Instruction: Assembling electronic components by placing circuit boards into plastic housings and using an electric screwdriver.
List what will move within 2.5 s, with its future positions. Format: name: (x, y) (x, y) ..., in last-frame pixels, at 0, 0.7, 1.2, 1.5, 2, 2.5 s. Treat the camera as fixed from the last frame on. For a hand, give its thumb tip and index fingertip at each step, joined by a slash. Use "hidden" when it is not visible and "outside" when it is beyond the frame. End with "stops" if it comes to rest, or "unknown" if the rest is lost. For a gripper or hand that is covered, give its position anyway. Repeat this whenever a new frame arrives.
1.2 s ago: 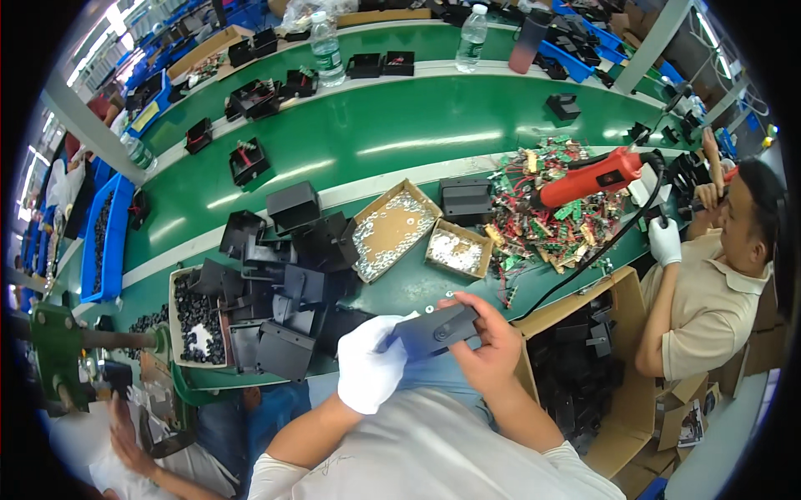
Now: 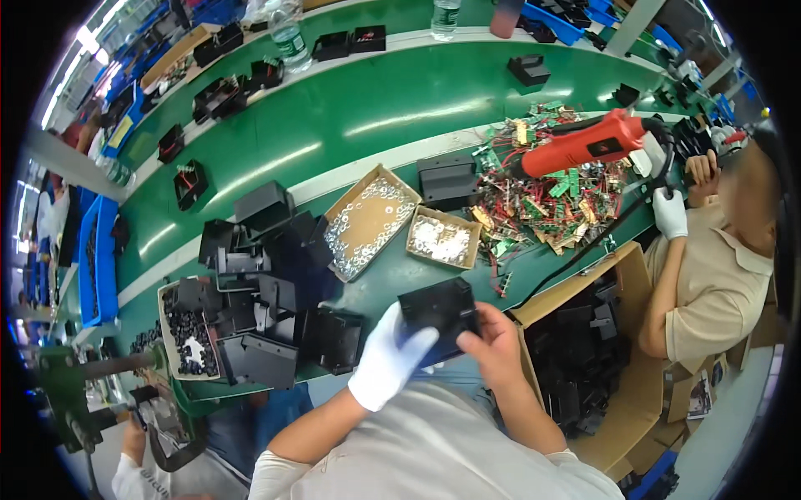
black plastic housing: (438, 320) (446, 369) (417, 331) (407, 330) (427, 361) (449, 344)
left hand: (429, 350)/(415, 303) (412, 409)/(424, 331) (413, 370)/(402, 332) (408, 347)/(396, 316) (401, 355)/(411, 324) (416, 325)/(431, 294)
right hand: (455, 337)/(459, 305) (459, 344)/(445, 334) (410, 348)/(413, 331) (431, 350)/(437, 321) (443, 293)/(437, 255) (487, 138)/(490, 135)

